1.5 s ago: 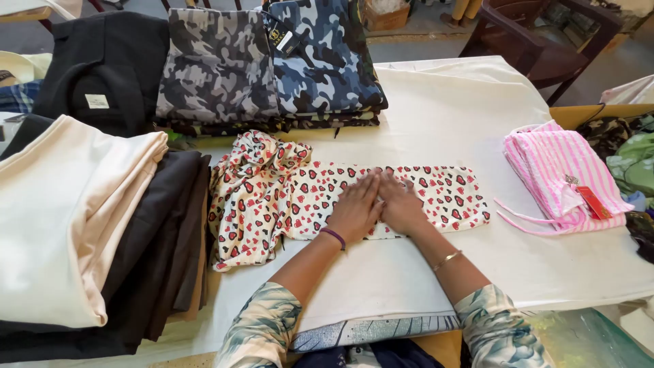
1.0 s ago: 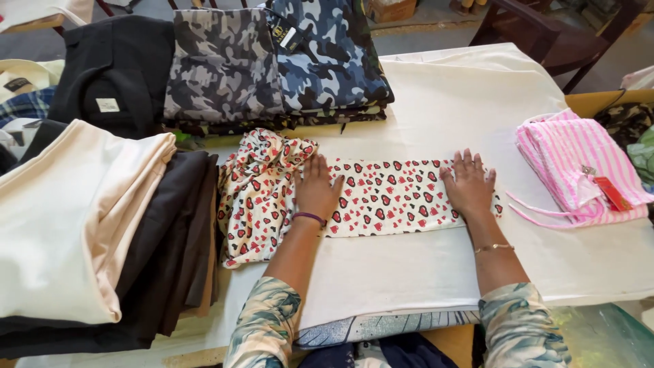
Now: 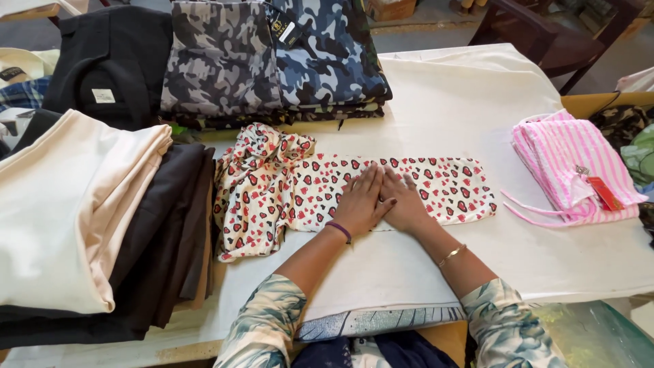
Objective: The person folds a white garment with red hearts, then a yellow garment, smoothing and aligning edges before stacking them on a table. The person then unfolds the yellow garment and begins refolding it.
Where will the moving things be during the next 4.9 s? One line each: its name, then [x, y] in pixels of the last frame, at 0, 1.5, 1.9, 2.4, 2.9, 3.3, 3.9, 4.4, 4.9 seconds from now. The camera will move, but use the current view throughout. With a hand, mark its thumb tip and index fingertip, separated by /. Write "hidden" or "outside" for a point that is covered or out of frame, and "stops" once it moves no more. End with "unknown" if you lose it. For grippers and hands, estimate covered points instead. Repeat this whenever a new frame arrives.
left hand: [393, 200]/[377, 167] [385, 201]/[373, 171] [349, 172]/[328, 146] [344, 177]/[328, 152] [373, 195]/[364, 166] [349, 173]/[331, 147] [332, 171]/[316, 148] [349, 184]/[337, 157] [374, 198]/[368, 168]
right hand: [378, 202]/[378, 171] [390, 193]/[387, 169] [420, 170]/[433, 145] [441, 166]/[452, 148] [391, 193]/[393, 167] [419, 173]/[432, 150] [442, 165]/[459, 147] [414, 180]/[421, 157] [379, 201]/[376, 174]

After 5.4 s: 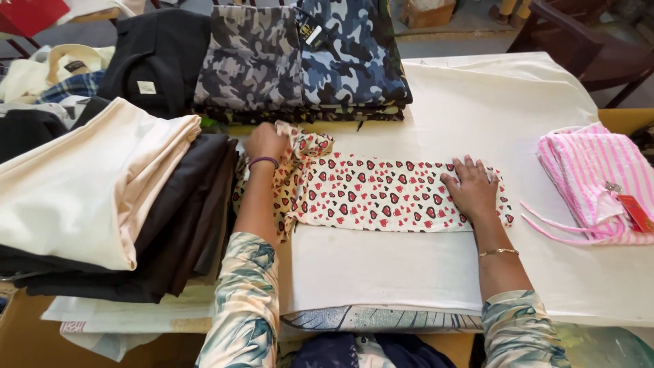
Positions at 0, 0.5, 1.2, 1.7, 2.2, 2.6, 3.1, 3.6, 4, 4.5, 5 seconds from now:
white pants with red hearts: [356, 191] [356, 196] [359, 187] [356, 189] [354, 194] [351, 189] [348, 185] [354, 172] [348, 186] stops
left hand: [285, 136]/[272, 137] [373, 184]/[377, 156] [305, 132]/[308, 128] [301, 122]/[303, 113] [324, 156]/[322, 138] [323, 153]/[318, 142] [258, 115]/[252, 114] [234, 142]/[235, 144] [337, 222]/[341, 208] [333, 212]/[336, 208] [330, 206]/[328, 203]
right hand: [442, 175]/[455, 158] [413, 195]/[408, 168] [441, 173]/[454, 163] [434, 168]/[433, 166] [455, 177]/[460, 174] [494, 165]/[505, 149] [426, 205]/[420, 183] [493, 186]/[492, 177] [489, 210]/[501, 205] [473, 182]/[485, 180] [471, 189]/[486, 175]

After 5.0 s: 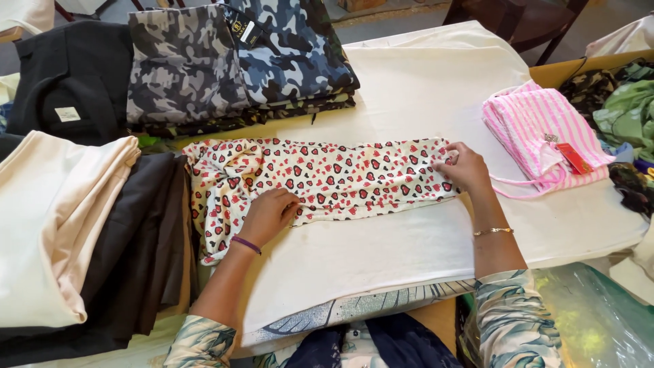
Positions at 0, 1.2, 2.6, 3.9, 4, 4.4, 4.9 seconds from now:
left hand: [299, 207]/[296, 204] [327, 175]/[313, 150] [337, 179]/[317, 153] [325, 170]/[303, 148] [347, 183]/[332, 158] [321, 175]/[303, 149] [347, 187]/[341, 161]
right hand: [435, 165]/[447, 150] [422, 151]/[437, 133] [399, 154]/[416, 131] [409, 152]/[424, 131] [374, 175]/[375, 156] [415, 152]/[427, 131] [370, 177]/[374, 153]

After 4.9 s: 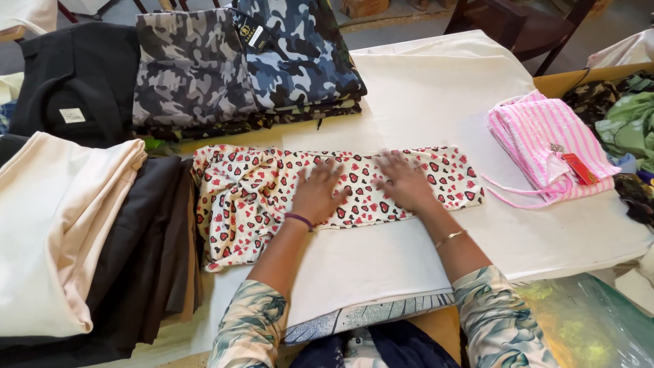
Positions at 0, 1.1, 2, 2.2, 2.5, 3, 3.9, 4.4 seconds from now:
white pants with red hearts: [329, 190] [377, 165] [418, 169] [420, 170] [397, 155] [392, 124] [388, 157] [385, 160]
left hand: [350, 190]/[344, 164] [363, 171]/[361, 163] [328, 205]/[334, 195] [323, 225]/[334, 207] [238, 156]/[241, 153] [238, 175]/[240, 169] [256, 201]/[260, 194] [255, 194]/[242, 195]
right hand: [374, 181]/[377, 156] [482, 141]/[481, 127] [535, 137]/[534, 133] [540, 138]/[538, 134] [541, 138]/[542, 128] [540, 119]/[535, 99] [516, 152]/[509, 137] [520, 153]/[512, 138]

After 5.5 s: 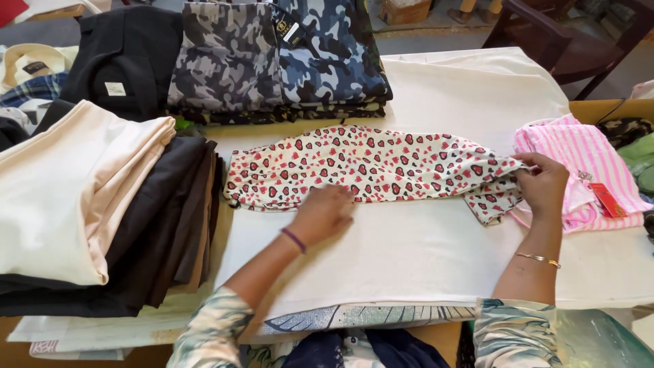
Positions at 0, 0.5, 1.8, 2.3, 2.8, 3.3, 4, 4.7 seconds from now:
white pants with red hearts: [376, 166] [371, 161] [353, 187] [350, 187] [351, 186] [354, 184] stops
left hand: [349, 220]/[352, 199] [320, 176]/[318, 171] [307, 158]/[312, 160] [350, 184]/[347, 167] [340, 187]/[334, 164] [329, 190]/[319, 159] [362, 180]/[367, 158] [385, 177]/[373, 148]
right hand: [515, 169]/[514, 155] [522, 164]/[513, 154] [394, 199]/[384, 181] [403, 186]/[399, 168] [433, 162]/[442, 147] [446, 148]/[458, 145] [395, 165]/[391, 152] [378, 188]/[382, 164]

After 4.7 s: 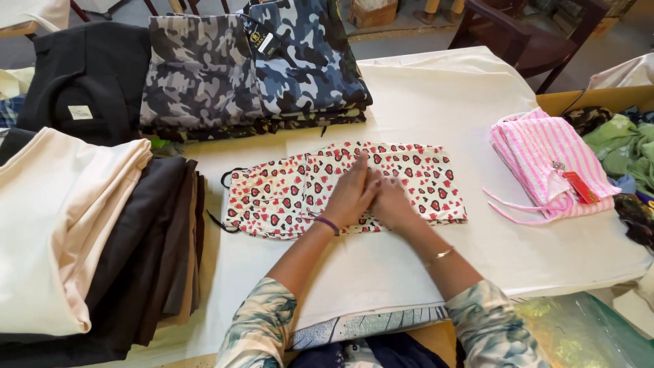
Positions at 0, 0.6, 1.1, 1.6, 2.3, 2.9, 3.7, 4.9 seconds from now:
left hand: [372, 182]/[358, 154] [353, 170]/[335, 150] [332, 176]/[319, 155] [356, 187]/[342, 163] [428, 243]/[425, 218] [451, 248]/[452, 206] [321, 172]/[305, 153] [288, 175]/[285, 149]
right hand: [364, 194]/[366, 168] [397, 173]/[406, 153] [421, 164]/[438, 145] [392, 170]/[401, 149] [444, 152]/[446, 158] [435, 150]/[443, 149] [426, 157]/[444, 139] [405, 167]/[420, 144]

